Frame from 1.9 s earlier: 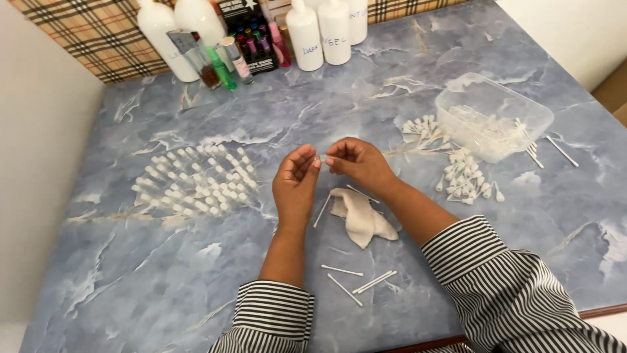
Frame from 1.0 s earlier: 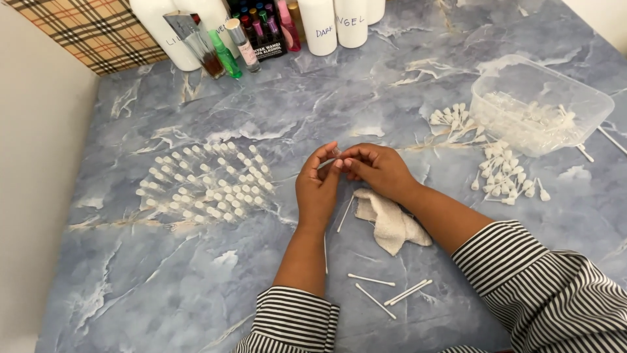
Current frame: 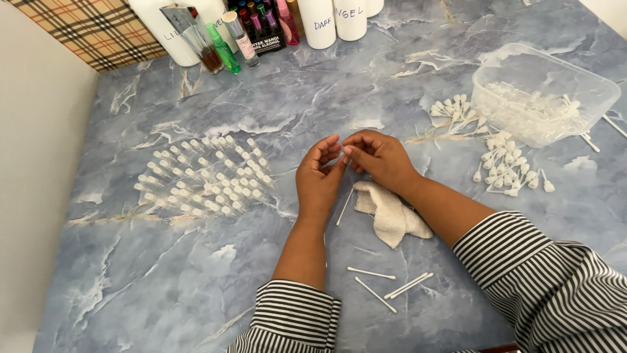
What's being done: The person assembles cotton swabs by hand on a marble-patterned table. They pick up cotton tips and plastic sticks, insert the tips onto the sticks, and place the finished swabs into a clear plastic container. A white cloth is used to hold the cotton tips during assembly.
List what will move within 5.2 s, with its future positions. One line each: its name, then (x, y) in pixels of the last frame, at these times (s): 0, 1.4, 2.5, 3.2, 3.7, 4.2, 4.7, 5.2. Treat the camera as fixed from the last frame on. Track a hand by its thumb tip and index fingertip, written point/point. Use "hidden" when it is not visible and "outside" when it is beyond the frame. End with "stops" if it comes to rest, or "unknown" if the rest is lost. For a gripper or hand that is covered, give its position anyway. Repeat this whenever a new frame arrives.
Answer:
cream cloth: (391, 214) (391, 214) (391, 214) (391, 214) (391, 214) (388, 221) (371, 187) (365, 185)
small clear vial: (338, 153) (337, 152) (338, 150) (335, 158) (329, 148) (327, 153) (340, 161) (350, 164)
left hand: (350, 157)/(336, 138) (340, 154)/(334, 138) (340, 154)/(336, 139) (345, 158)/(334, 137) (336, 154)/(326, 135) (337, 158)/(330, 140) (349, 161)/(341, 143) (363, 168)/(356, 147)
right hand: (347, 148)/(345, 144) (349, 145)/(347, 138) (351, 144)/(347, 138) (350, 147)/(346, 141) (355, 141)/(352, 122) (374, 209)/(379, 200) (375, 162)/(377, 159) (365, 162)/(368, 150)

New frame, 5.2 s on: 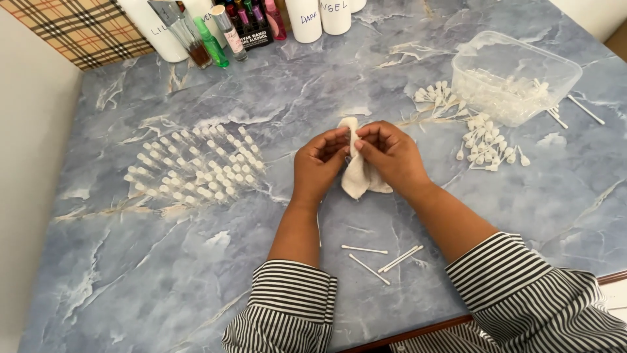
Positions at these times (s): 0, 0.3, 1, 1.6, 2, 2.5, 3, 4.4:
right hand: (356, 143)/(358, 131) (351, 154)/(353, 148) (360, 140)/(361, 137) (353, 145)/(358, 143) (354, 147)/(359, 144) (357, 141)/(362, 140) (354, 146)/(359, 144) (350, 145)/(352, 133)

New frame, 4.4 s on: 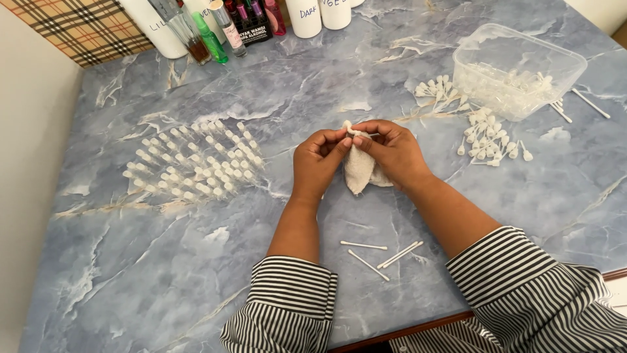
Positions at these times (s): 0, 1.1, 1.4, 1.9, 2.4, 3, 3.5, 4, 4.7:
cream cloth: (360, 165) (359, 203) (361, 190) stops
small clear vial: (342, 139) (334, 134) (327, 135) (335, 140) (343, 142) stops
white cotton swab: hidden hidden (370, 153) (369, 147) (368, 141) stops
left hand: (353, 139)/(347, 132) (329, 130)/(330, 125) (330, 130)/(333, 119) (346, 142)/(341, 122) (353, 148)/(353, 132) stops
right hand: (350, 140)/(352, 128) (335, 185)/(335, 178) (373, 143)/(374, 139) (371, 160)/(376, 159) (379, 141)/(380, 142) (371, 140)/(370, 137) (377, 139)/(375, 136) (370, 140)/(370, 141) (379, 142)/(378, 141)

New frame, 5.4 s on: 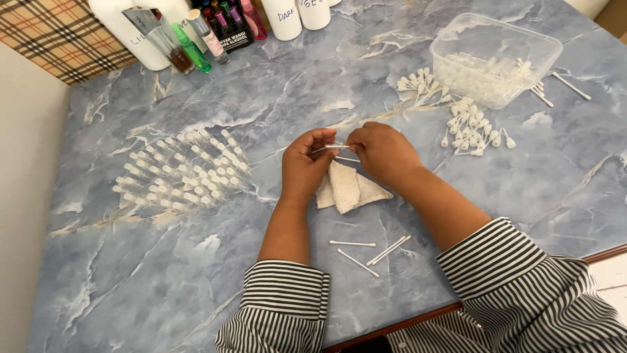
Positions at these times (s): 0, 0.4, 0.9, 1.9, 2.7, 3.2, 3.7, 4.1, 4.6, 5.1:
white cotton swab: (345, 147) (347, 145) (348, 144) (353, 132) (351, 154) stops
left hand: (337, 151)/(334, 132) (337, 151)/(333, 132) (336, 150)/(334, 132) (329, 142)/(325, 125) (334, 144)/(330, 131) (331, 139)/(327, 129) (329, 146)/(328, 134) (329, 148)/(327, 134) (330, 148)/(325, 130) (330, 144)/(320, 122)
right hand: (356, 144)/(355, 145) (357, 145)/(358, 143) (358, 144)/(358, 145) (370, 134)/(370, 135) (346, 144)/(343, 139) (343, 148)/(339, 135) (340, 159)/(337, 139) stops

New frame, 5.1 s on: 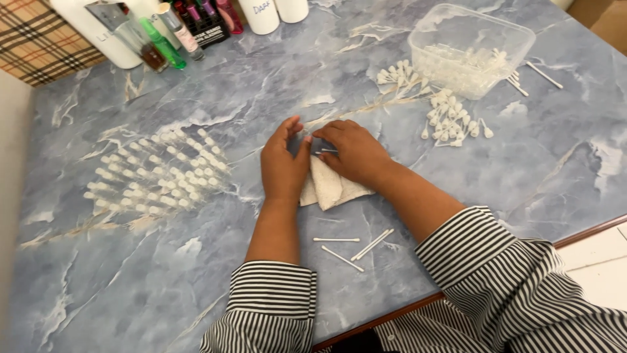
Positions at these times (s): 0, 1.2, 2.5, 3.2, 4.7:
white cotton swab: (330, 154) (330, 154) (330, 154) (330, 154) (319, 162)
white vial cap with stem: hidden (423, 125) (333, 150) (306, 146) (298, 157)
left hand: (309, 140)/(297, 118) (426, 133)/(425, 120) (328, 161)/(327, 147) (298, 158)/(305, 143) (288, 152)/(295, 152)
right hand: (321, 155)/(315, 136) (441, 116)/(428, 121) (352, 158)/(351, 152) (353, 147)/(354, 145) (335, 165)/(335, 165)

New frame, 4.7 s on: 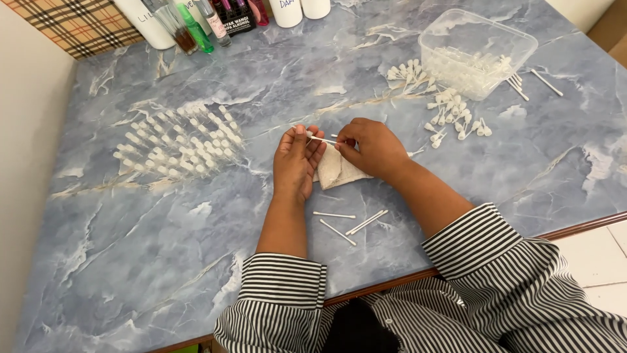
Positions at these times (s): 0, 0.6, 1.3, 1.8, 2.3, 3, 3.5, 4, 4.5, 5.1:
cream cloth: (338, 170) (338, 170) (338, 170) (338, 170) (325, 163) (343, 142) (345, 129) (344, 136) (348, 133) (350, 137)
white vial cap with stem: (308, 133) (313, 133) (314, 133) (309, 132) (286, 126) (317, 135) (328, 137) hidden hidden hidden
left hand: (299, 127)/(305, 129) (306, 127)/(309, 128) (309, 127)/(311, 128) (302, 127)/(305, 125) (281, 126)/(285, 119) (311, 132)/(313, 129) (330, 140)/(325, 127) (331, 141)/(324, 130) (336, 143)/(330, 132) (340, 149)/(333, 135)
right hand: (340, 143)/(340, 144) (338, 139)/(334, 138) (338, 139)/(339, 136) (343, 138)/(341, 135) (329, 174)/(325, 147) (350, 135)/(350, 132) (348, 128)/(352, 122) (349, 132)/(355, 124) stops

